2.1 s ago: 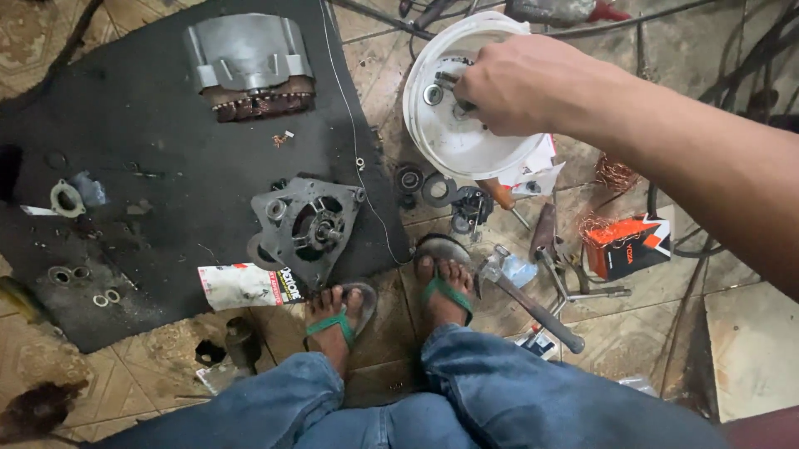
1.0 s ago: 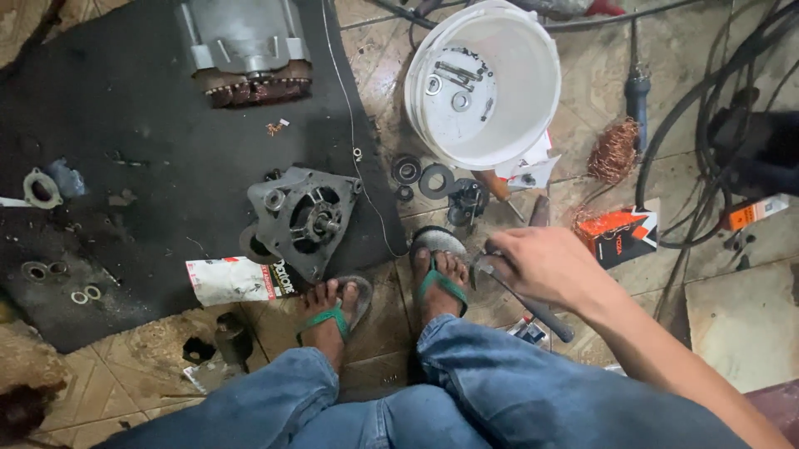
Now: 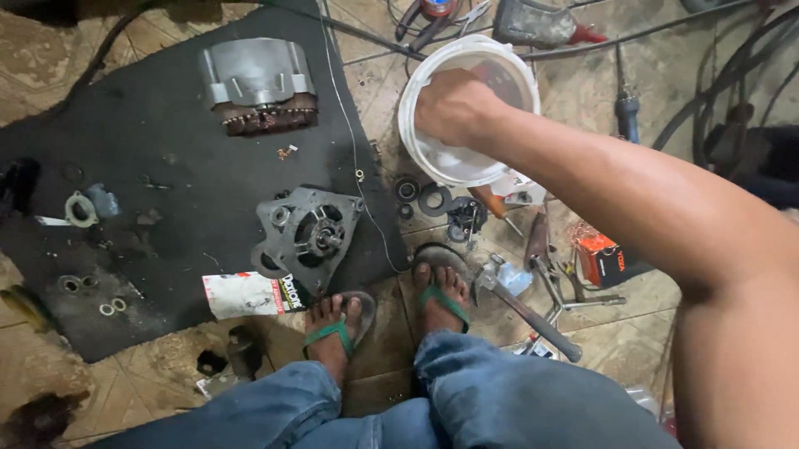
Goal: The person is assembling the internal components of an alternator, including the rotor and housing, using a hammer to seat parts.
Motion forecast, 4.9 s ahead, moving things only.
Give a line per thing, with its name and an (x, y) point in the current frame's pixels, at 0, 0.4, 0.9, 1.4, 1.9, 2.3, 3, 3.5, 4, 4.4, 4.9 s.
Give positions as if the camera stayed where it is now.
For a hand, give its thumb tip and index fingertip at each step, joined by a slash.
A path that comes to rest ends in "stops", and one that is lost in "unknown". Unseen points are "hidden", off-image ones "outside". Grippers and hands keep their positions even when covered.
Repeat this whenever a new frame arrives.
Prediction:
metal spacer ring: (445, 120) (465, 125) (495, 131) (440, 179) (346, 251) (333, 249) (332, 250) (329, 248) (332, 247) stops
left hand: (351, 306)/(330, 301) (353, 305)/(332, 300) (356, 308)/(337, 307) (358, 311)/(340, 310) (353, 323)/(348, 298) (355, 331)/(355, 299) (357, 329)/(356, 300) stops
right hand: (440, 118)/(445, 118) (461, 117)/(462, 111) (503, 158)/(502, 111) (454, 214)/(444, 165) (348, 267)/(342, 232) (341, 265)/(341, 232) (338, 263)/(337, 232) (330, 262)/(331, 227) (334, 258)/(337, 230) (336, 260)/(338, 227) (335, 258)/(346, 231)

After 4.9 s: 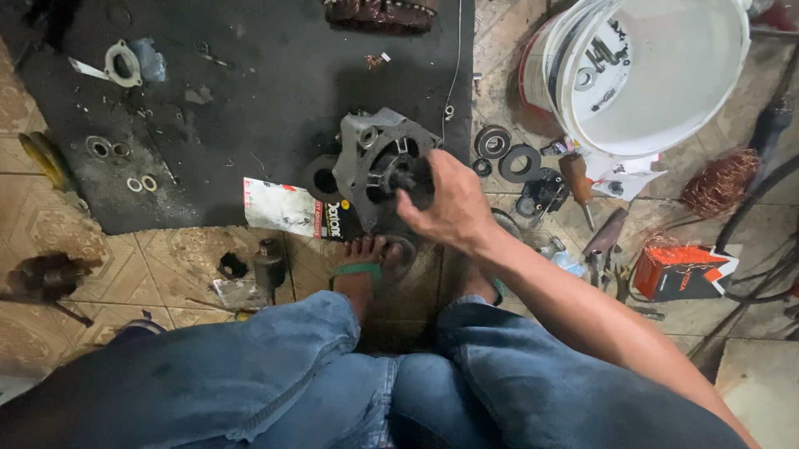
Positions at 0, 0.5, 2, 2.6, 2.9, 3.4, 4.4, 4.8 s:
gray alternator housing with rotor: (385, 167) (385, 167) (401, 169) (411, 176) (425, 197) (426, 200) (444, 225) (439, 245)
claw hammer: hidden hidden (580, 318) (581, 309) (577, 294) (573, 287) (556, 283) (522, 228)
metal spacer ring: (404, 180) hidden (469, 203) (469, 203) hidden hidden hidden hidden
left hand: (380, 262)/(384, 237) (387, 256)/(382, 236) (408, 161)/(341, 120) (385, 154)/(376, 151) (402, 180)/(395, 154) (403, 165)/(401, 168) (425, 174)/(417, 177) (402, 218)/(409, 190)
right hand: (400, 194)/(420, 167) (477, 222)/(492, 193) (573, 340)/(588, 316) (576, 324)/(590, 303) (568, 309)/(588, 288) (563, 303)/(579, 287) (528, 320)/(526, 310) (469, 247)/(497, 245)

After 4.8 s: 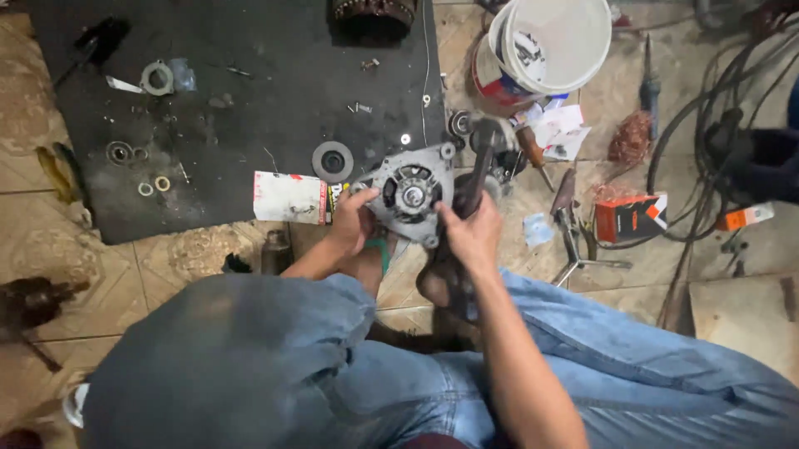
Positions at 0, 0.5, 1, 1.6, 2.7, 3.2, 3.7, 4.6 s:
claw hammer: (474, 187) (443, 128) (516, 180) (449, 228) (448, 226) (466, 221) (502, 176) (551, 180)
left hand: (379, 184)/(380, 170) (420, 150)/(392, 165) (402, 146)/(371, 177) (402, 141)/(380, 177) (398, 136)/(378, 174) (400, 146)/(373, 173) (396, 146)/(381, 179) (395, 141)/(376, 172)
right hand: (436, 205)/(458, 200) (431, 166)/(445, 153) (489, 211)/(493, 209) (454, 257)/(465, 257) (451, 253)/(462, 256) (458, 242)/(467, 243) (492, 232)/(504, 217) (511, 233)/(512, 235)

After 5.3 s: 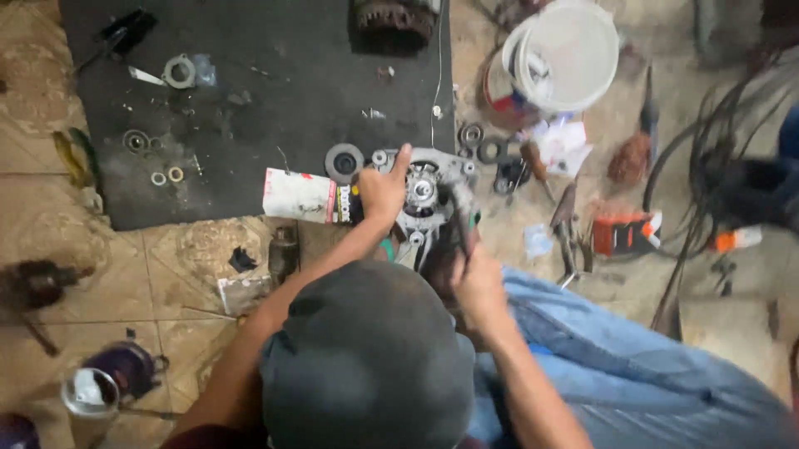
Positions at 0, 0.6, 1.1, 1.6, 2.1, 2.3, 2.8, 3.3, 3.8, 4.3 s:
gray alternator housing with rotor: (422, 192) (411, 208) (407, 219) (401, 224) (403, 183) (386, 161) (367, 145) (365, 157) (362, 149) (364, 156)
claw hammer: (463, 231) (564, 250) (554, 273) (555, 275) (576, 297) stops
left hand: (406, 157)/(386, 192) (391, 161)/(371, 186) (374, 168)/(394, 180) (366, 147)/(407, 159) (377, 137)/(371, 157) (380, 117)/(358, 127) (352, 129)/(332, 127) (362, 149)/(324, 138) (360, 139)/(327, 129) (358, 150)/(327, 135)
right hand: (458, 261)/(466, 260) (579, 275)/(596, 273) (561, 278)/(570, 263) (546, 285)/(551, 264) (629, 315)/(622, 286) (615, 300)/(610, 271) (471, 199)/(473, 185) (454, 178)/(459, 169) (480, 204)/(473, 180) (528, 110)/(532, 106)

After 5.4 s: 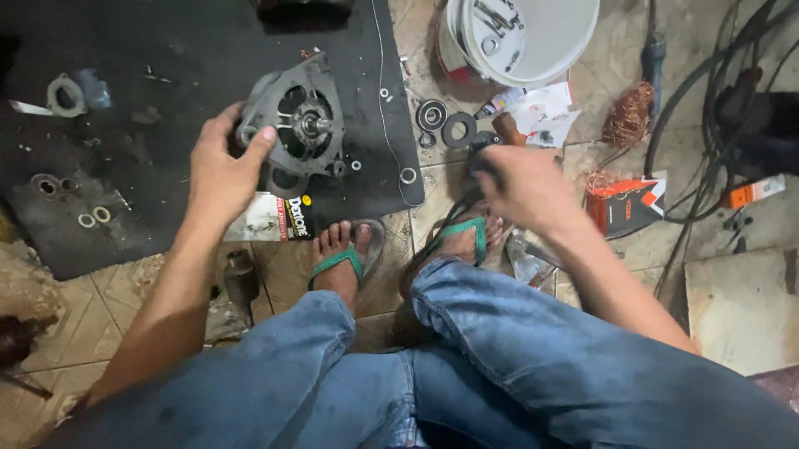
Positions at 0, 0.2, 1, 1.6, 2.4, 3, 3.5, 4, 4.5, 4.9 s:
gray alternator housing with rotor: (297, 122) (295, 129) (290, 120) (284, 116) (284, 115) (285, 127) (279, 128) (281, 128) (286, 129) (288, 125)
white plastic bucket: (519, 32) (519, 32) (519, 32) (519, 32) (519, 32) (519, 32) (519, 32) (519, 32) (499, 14) (498, 11)
metal spacer ring: (408, 176) (408, 179) (303, 128) (300, 127) hidden hidden hidden hidden hidden hidden
left hand: (274, 132)/(242, 109) (271, 132)/(238, 107) (255, 106)/(247, 95) (258, 107)/(248, 93) (258, 125)/(249, 94) (248, 136)/(238, 106) (234, 142)/(226, 112) (237, 138)/(227, 113) (240, 140)/(230, 113) (243, 135)/(233, 109)
right hand: (482, 183)/(490, 177) (420, 198)/(414, 179) (317, 148)/(313, 110) (309, 142)/(307, 111) (483, 9)/outside outside outside outside outside outside

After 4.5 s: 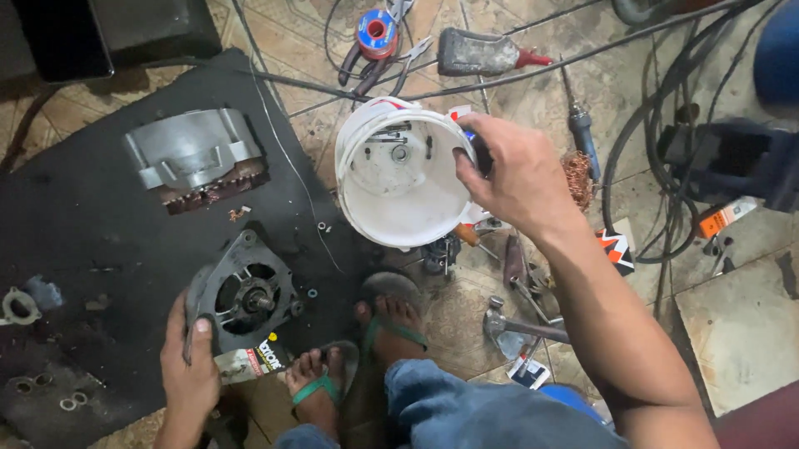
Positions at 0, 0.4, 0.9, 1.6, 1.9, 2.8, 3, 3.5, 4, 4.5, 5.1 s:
gray alternator housing with rotor: (245, 293) (245, 292) (245, 295) (248, 296) (250, 300) (242, 298) (238, 297) (242, 296) (241, 292) (243, 293) (267, 285)
white plastic bucket: (406, 172) (404, 171) (401, 175) (411, 156) stops
left hand: (201, 326)/(189, 296) (202, 324)/(192, 294) (201, 326)/(190, 295) (209, 323)/(200, 291) (218, 323)/(203, 292) (228, 322)/(205, 291) (227, 321)/(202, 290) (228, 312)/(211, 282) (238, 305)/(215, 277) (238, 307)/(214, 279) (305, 329)/(251, 290)
right hand: (464, 159)/(459, 123) (460, 151)/(456, 115) (456, 152)/(451, 117) (421, 161)/(423, 157) (419, 148)/(422, 158) (442, 143)/(451, 129) (404, 179)/(393, 165) (270, 299)/(270, 290) (278, 297)/(278, 289) (277, 297)/(274, 293) (327, 270)/(324, 263)

